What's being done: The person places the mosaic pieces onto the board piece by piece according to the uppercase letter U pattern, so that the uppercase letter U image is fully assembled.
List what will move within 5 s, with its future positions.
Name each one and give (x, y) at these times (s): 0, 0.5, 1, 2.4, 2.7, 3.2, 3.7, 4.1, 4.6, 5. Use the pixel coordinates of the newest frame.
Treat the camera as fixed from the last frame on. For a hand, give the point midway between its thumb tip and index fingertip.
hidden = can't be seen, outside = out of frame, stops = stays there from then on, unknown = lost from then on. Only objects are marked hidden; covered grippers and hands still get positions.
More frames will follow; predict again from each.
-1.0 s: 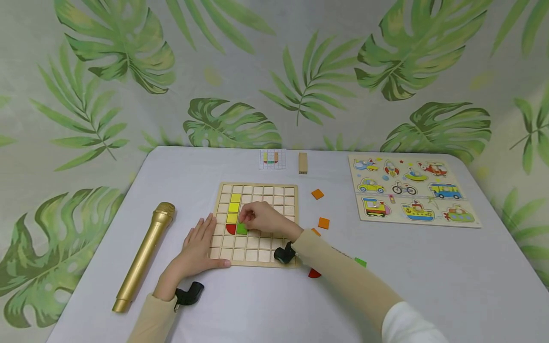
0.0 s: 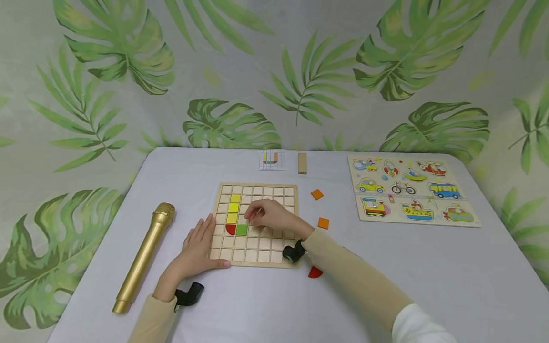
green square tile: (359, 265) (359, 265) (359, 265) (359, 265) (360, 265) (359, 264) (345, 254) (315, 239) (281, 230) (263, 228)
right hand: (254, 220) (297, 211) (338, 213) (357, 252) (359, 260) (359, 260) (348, 247) (317, 233) (285, 223) (268, 221)

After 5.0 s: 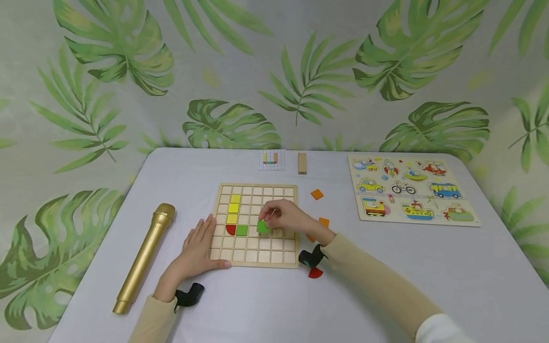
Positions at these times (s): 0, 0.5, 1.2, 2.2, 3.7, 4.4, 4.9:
red quarter-circle tile: (316, 273) (316, 273) (316, 273) (316, 273) (315, 273) (314, 273) (302, 251)
right hand: (268, 221) (260, 224) (259, 225) (304, 213) (316, 266) (317, 268) (306, 246)

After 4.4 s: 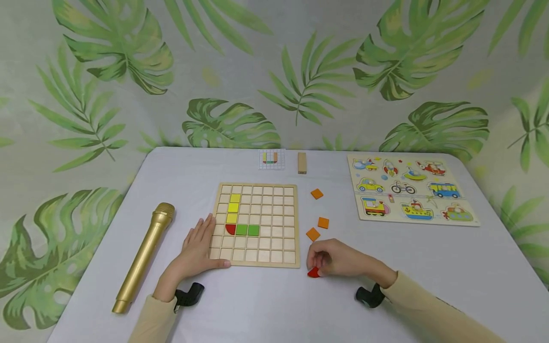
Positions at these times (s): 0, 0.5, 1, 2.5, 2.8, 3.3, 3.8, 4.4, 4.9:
red quarter-circle tile: (314, 272) (302, 250) (285, 235) (264, 231) stops
right hand: (317, 268) (305, 246) (289, 232) (268, 225) (276, 218) (304, 213) (315, 221) (316, 230) (317, 233)

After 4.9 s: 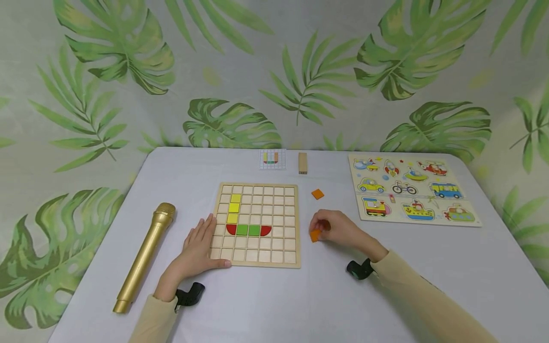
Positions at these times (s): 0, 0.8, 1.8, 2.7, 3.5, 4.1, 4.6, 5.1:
orange square tile: (316, 234) (302, 226) (270, 218) stops
right hand: (317, 233) (305, 221) (274, 215) (271, 216) (311, 207) (332, 212) (327, 220) (324, 222)

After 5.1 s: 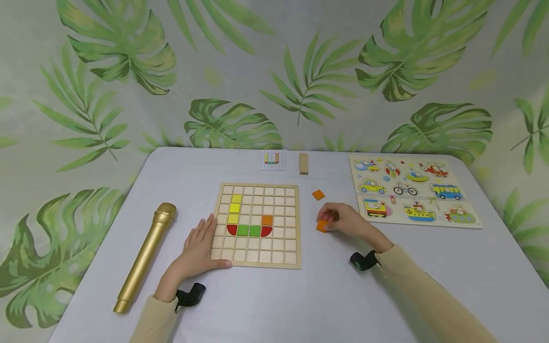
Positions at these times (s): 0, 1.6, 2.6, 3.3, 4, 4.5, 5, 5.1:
orange square tile: (323, 226) (270, 208) stops
orange square tile: (318, 194) (318, 194) (318, 194) (318, 194) (318, 195) (319, 195) (305, 196) (299, 195)
right hand: (325, 223) (272, 204) (276, 201) (312, 185) (323, 190) (323, 193) (309, 192) (304, 192)

